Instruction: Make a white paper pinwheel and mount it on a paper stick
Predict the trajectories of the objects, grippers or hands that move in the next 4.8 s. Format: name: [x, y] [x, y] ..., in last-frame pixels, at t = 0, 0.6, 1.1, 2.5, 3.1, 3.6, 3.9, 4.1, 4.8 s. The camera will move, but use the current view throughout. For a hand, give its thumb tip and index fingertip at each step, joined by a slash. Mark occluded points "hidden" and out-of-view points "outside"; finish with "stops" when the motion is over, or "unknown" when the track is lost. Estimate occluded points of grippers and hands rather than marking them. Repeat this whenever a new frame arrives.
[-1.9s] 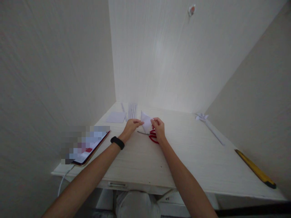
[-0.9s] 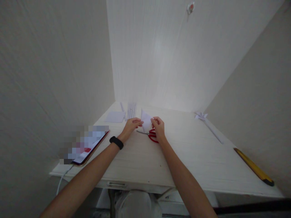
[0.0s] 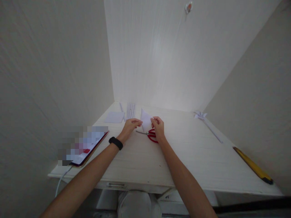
left hand: [143, 122]/[142, 123] [143, 121]/[142, 123] [141, 121]/[141, 122] [142, 122]/[141, 123] [142, 121]/[139, 121] [141, 121]/[140, 120] stops

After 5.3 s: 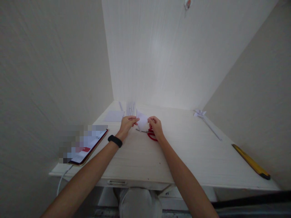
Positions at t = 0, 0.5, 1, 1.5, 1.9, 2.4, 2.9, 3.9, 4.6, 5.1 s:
left hand: [141, 119]/[138, 120] [140, 119]/[138, 119] [141, 119]/[138, 120] [140, 119]/[138, 119] [139, 117]/[137, 118] [138, 117]/[137, 118] [139, 118]/[137, 119] [137, 116]/[135, 117] [137, 115]/[135, 116] [136, 114]/[135, 114]

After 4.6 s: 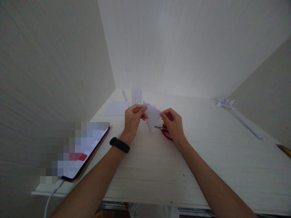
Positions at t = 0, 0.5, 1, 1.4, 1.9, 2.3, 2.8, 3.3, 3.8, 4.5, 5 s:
folded white paper square: [152, 114] [152, 115] [151, 116] [150, 116] [149, 117] [150, 118] [152, 120] [158, 113] [159, 112] stops
left hand: [148, 107]/[145, 108] [146, 105]/[144, 106] [146, 106]/[144, 108] [144, 105]/[143, 105] [144, 104]/[142, 106] [143, 104]/[142, 105] [146, 107]/[143, 107] [158, 118]/[153, 118] stops
right hand: [161, 114]/[162, 117] [161, 114]/[162, 117] [160, 115]/[161, 118] [160, 115]/[160, 119] [159, 117]/[160, 120] [159, 117]/[160, 120] [162, 117]/[161, 119] [168, 113]/[167, 115] [169, 113]/[168, 115] stops

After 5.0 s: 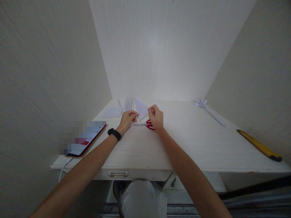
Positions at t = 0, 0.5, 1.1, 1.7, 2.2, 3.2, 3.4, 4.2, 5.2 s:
folded white paper square: [141, 109] [143, 108] [143, 107] stops
right hand: [149, 109]/[149, 111] [151, 108]/[151, 110] [151, 108]/[151, 110] [152, 107]/[152, 110] stops

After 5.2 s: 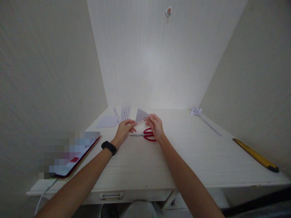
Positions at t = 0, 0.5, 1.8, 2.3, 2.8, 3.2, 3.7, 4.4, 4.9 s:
folded white paper square: [141, 116] [138, 122] [134, 125] [134, 128] [134, 128] [139, 119] [142, 116] [143, 115] [139, 117]
left hand: [138, 124]/[136, 123] [134, 121]/[135, 121] [132, 117]/[131, 117] [131, 116]/[130, 116] [130, 116]/[130, 116] [136, 120]/[136, 121] [138, 122]/[136, 124] [137, 123]/[136, 124] [136, 122]/[134, 122]
right hand: [150, 116]/[149, 117] [145, 118]/[146, 120] [141, 123]/[143, 125] [140, 125]/[142, 127] [141, 125]/[142, 127] [146, 118]/[148, 120] [149, 117]/[150, 119] [149, 116]/[150, 118] [146, 117]/[145, 120]

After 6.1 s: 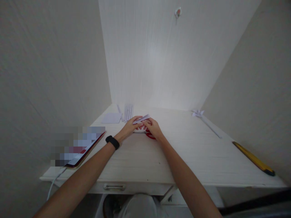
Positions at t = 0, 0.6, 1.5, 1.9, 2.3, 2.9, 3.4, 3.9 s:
left hand: [144, 124]/[144, 117] [143, 122]/[143, 117] [142, 121]/[142, 121] [142, 120]/[141, 120] [143, 120]/[143, 120] [143, 122]/[143, 124] [141, 118]/[142, 119] [144, 123]/[143, 122]
right hand: [143, 121]/[143, 121] [146, 122]/[144, 122] [147, 119]/[146, 118] [145, 120]/[145, 118] [144, 119]/[145, 118] [147, 119]/[148, 119] [149, 122]/[142, 115] [146, 124]/[140, 116]

